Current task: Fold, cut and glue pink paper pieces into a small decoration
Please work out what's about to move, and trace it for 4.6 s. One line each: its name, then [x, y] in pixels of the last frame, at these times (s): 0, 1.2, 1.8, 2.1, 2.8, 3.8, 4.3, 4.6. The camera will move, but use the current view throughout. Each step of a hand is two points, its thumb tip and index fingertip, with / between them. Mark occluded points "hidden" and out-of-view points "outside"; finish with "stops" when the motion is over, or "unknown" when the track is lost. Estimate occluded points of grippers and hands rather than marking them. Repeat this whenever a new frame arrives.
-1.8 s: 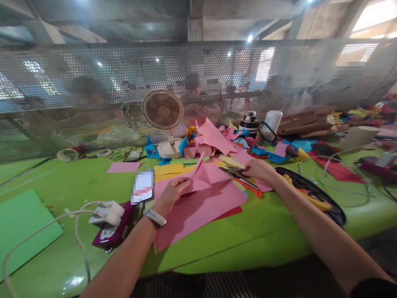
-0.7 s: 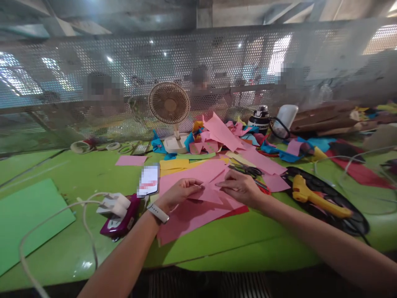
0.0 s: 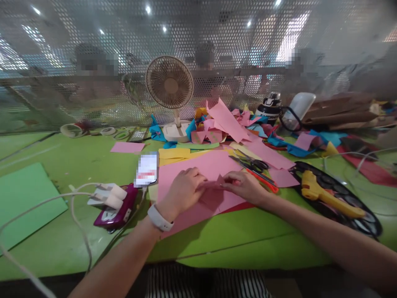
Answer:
left hand: [210, 188]/[210, 185] [210, 195]/[215, 192] [210, 194]/[212, 194] [209, 198]/[210, 197] [210, 207]/[216, 197] [218, 211]/[214, 200] stops
right hand: [222, 185]/[222, 185] [221, 190]/[222, 193] [223, 190]/[224, 193] [221, 188]/[223, 191] stops

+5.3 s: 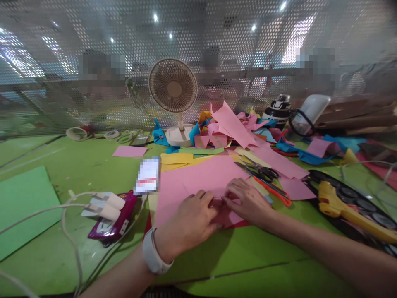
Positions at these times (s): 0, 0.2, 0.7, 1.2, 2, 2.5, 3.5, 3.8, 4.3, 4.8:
left hand: [225, 227]/[219, 214] [225, 227]/[218, 216] [225, 230]/[218, 217] [232, 238]/[218, 217] [230, 239]/[217, 217] [233, 238]/[221, 212] [229, 208]/[215, 223] [210, 190]/[206, 205] unknown
right hand: [226, 198]/[228, 200] [226, 197]/[228, 200] [227, 199]/[227, 201] [230, 201]/[225, 202] [227, 205]/[227, 200] [231, 204]/[234, 201] [232, 207]/[237, 205] [233, 205]/[239, 206] [230, 221]/[249, 225] [232, 218]/[248, 226]

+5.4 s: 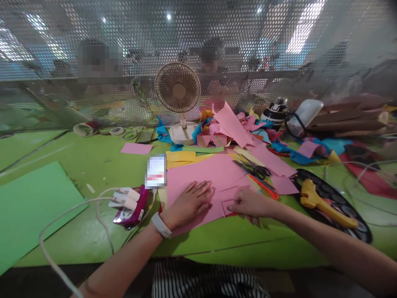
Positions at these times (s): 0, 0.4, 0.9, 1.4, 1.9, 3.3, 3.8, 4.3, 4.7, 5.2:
left hand: [210, 206]/[216, 191] [210, 206]/[216, 191] [210, 206]/[216, 192] [208, 203]/[216, 189] [214, 216]/[217, 203] [216, 217]/[219, 199] [217, 215]/[218, 200] [217, 216]/[215, 205] [218, 219]/[215, 203] [219, 223]/[215, 202]
right hand: [227, 210]/[241, 217] [219, 213]/[236, 220] [221, 205]/[220, 202] [218, 197]/[220, 199] [221, 194]/[218, 193] [222, 188]/[219, 189] [224, 188]/[220, 189] [219, 195]/[217, 187] [221, 196]/[217, 187] [223, 199]/[216, 187]

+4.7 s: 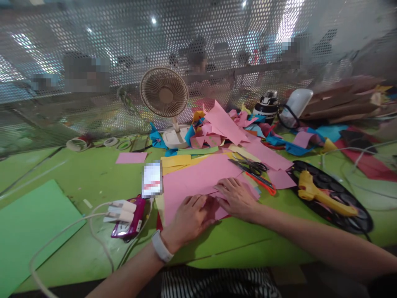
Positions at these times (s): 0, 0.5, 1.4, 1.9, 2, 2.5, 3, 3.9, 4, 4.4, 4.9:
folded pink paper piece: [212, 199] [211, 200] [209, 202] [211, 202] [211, 202] [211, 202] [215, 198] [213, 179] [213, 182] [206, 178] [210, 185]
left hand: [216, 223]/[213, 206] [218, 227]/[213, 206] [207, 227]/[206, 216] [207, 227]/[211, 211] [208, 227]/[211, 210] [208, 230]/[209, 211] [229, 246]/[226, 203] [208, 186]/[211, 193] [213, 181]/[215, 187] [208, 176]/[207, 181] [209, 181]/[209, 185]
right hand: [218, 198]/[214, 190] [220, 201]/[212, 190] [220, 200]/[213, 188] [217, 204]/[213, 188] [219, 203]/[213, 188] [221, 195]/[216, 186] [222, 194]/[218, 180] [233, 184]/[230, 187] [230, 185]/[227, 188] [228, 188]/[217, 184] [226, 192]/[218, 194]

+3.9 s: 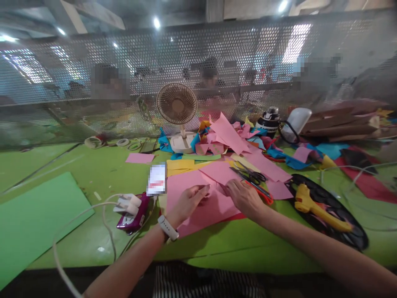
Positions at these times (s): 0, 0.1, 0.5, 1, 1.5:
folded pink paper piece: [214, 183] [214, 185] [208, 181] [210, 188] [214, 191]
left hand: [208, 187]/[211, 195] [213, 183]/[215, 189] [209, 178]/[208, 183] [210, 183]/[210, 187] [209, 184]/[211, 186]
right hand: [232, 189]/[229, 192] [230, 190]/[227, 193] [227, 192]/[217, 187] [225, 196]/[217, 196] [226, 198]/[214, 194]

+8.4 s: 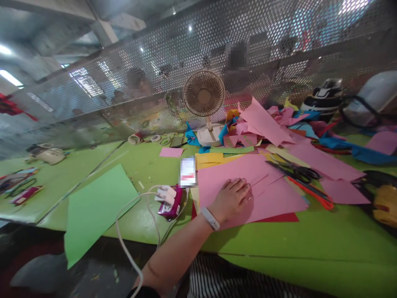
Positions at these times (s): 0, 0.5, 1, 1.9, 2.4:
folded pink paper piece: [251, 189] [251, 189] [250, 189] [246, 173] [244, 186]
left hand: [250, 200]/[251, 187] [251, 200]/[251, 187] [248, 204]/[250, 188] [247, 179]/[249, 188] [227, 169]/[231, 165]

